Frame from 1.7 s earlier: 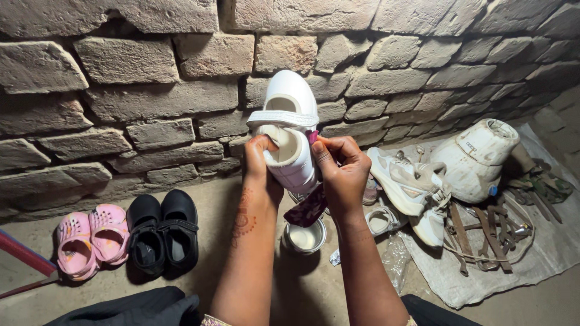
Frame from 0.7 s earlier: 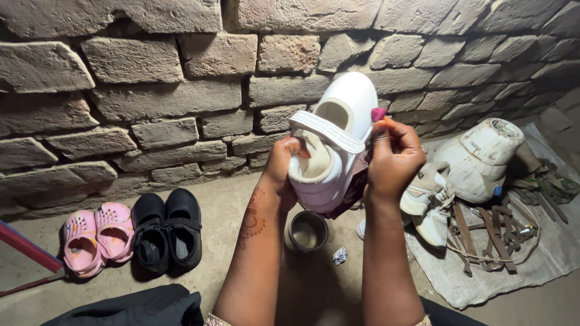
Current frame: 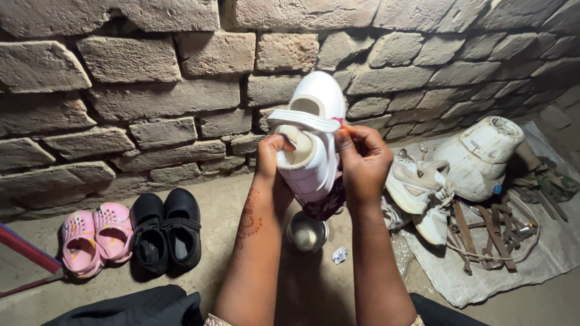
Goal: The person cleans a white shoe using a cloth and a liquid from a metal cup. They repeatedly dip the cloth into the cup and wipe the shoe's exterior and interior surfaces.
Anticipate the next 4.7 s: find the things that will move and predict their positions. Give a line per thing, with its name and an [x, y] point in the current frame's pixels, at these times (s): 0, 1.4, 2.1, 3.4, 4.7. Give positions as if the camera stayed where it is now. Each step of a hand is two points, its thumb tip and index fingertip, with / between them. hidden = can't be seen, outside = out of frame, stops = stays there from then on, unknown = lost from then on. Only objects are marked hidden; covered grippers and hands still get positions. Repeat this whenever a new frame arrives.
white strap shoe: [311, 134] [301, 121] [308, 123] [305, 127] [309, 130]
maroon patterned cloth: [328, 199] [321, 196] [333, 201] [319, 205] [351, 204]
left hand: [288, 144]/[304, 138] [258, 117]/[284, 108] [251, 114]/[274, 102] [286, 123]/[266, 125] [297, 125]/[264, 124]
right hand: [340, 132]/[342, 128] [319, 145]/[345, 117] [379, 130]/[365, 112] [332, 131]/[336, 115] [362, 123]/[369, 113]

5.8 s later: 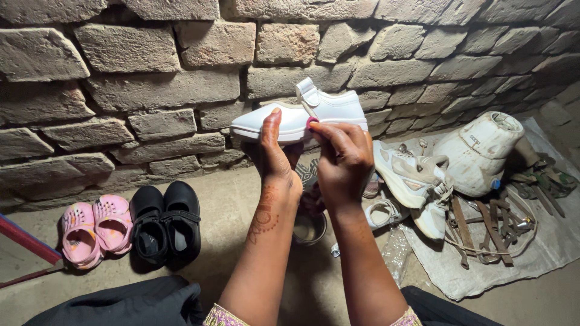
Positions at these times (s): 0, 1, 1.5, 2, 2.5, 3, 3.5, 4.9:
white strap shoe: [301, 119] [291, 116] [306, 121] [304, 118] [300, 119] [318, 128] [317, 131] [315, 135]
maroon patterned cloth: [314, 194] [338, 196] [337, 198] [348, 193] [346, 195] [336, 192] [332, 192] [331, 191]
left hand: [276, 111]/[266, 110] [271, 111]/[250, 113] [287, 115]/[272, 109] [278, 111]/[267, 109] [280, 110]/[260, 108] [316, 120]/[293, 115] [315, 121]/[291, 115] [317, 126]/[288, 120]
right hand: [317, 133]/[315, 124] [357, 125]/[359, 117] [355, 123]/[357, 114] [378, 121]/[380, 115] [362, 121]/[365, 114] [361, 118]/[365, 110] [349, 120]/[356, 111] [349, 123]/[354, 118]

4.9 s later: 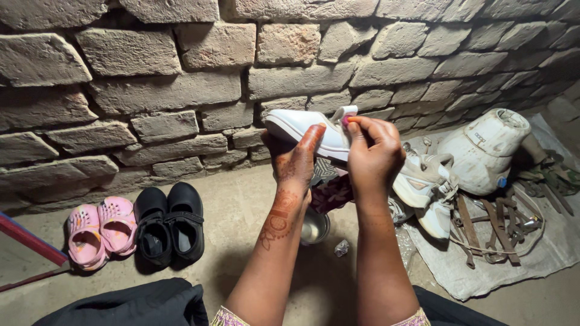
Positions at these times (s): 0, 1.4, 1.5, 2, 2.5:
white strap shoe: [317, 135] [297, 130] [294, 130] [289, 128] [297, 131]
maroon patterned cloth: [333, 191] [337, 188] [339, 188] [331, 200] [351, 194]
left hand: [320, 126]/[291, 121] [273, 144]/[262, 79] [272, 143]/[260, 79] [270, 144]/[257, 83] [275, 153]/[263, 77]
right hand: [352, 124]/[356, 118] [320, 167]/[334, 119] [317, 166]/[332, 122] [319, 156]/[319, 140] [341, 128]/[348, 124]

